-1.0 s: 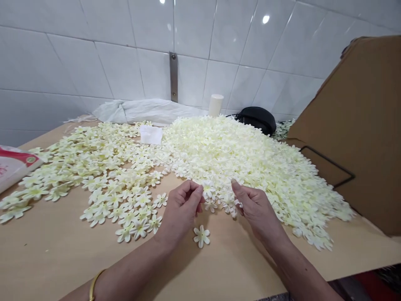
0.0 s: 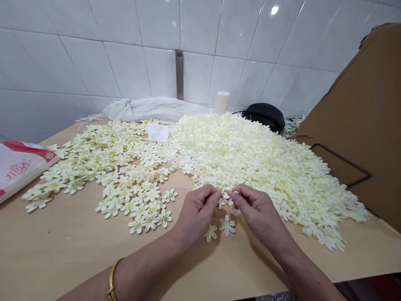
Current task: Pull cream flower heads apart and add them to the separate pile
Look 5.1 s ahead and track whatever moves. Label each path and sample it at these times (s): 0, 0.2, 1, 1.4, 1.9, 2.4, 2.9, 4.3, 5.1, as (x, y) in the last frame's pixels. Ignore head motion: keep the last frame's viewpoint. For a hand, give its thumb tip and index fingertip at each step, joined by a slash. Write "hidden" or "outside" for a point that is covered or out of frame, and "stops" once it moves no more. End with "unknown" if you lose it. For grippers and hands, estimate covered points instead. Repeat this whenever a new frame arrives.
cream fabric flower head: (226, 199) (239, 198) (219, 192) (225, 199) (221, 197) (220, 197) (232, 204) (232, 204) hidden
left hand: (223, 195)/(222, 208) (231, 205)/(228, 220) (218, 189)/(213, 194) (224, 192)/(220, 197) (223, 194)/(216, 203) (224, 193)/(219, 197) (221, 191)/(212, 197) (218, 190)/(214, 197) (198, 171)/(195, 176)
right hand: (229, 192)/(234, 208) (238, 189)/(246, 206) (223, 183)/(239, 203) (228, 182)/(238, 201) (221, 190)/(224, 202) (220, 187)/(233, 206) (236, 184)/(246, 204) (256, 182)/(275, 203) (238, 250)/(228, 226)

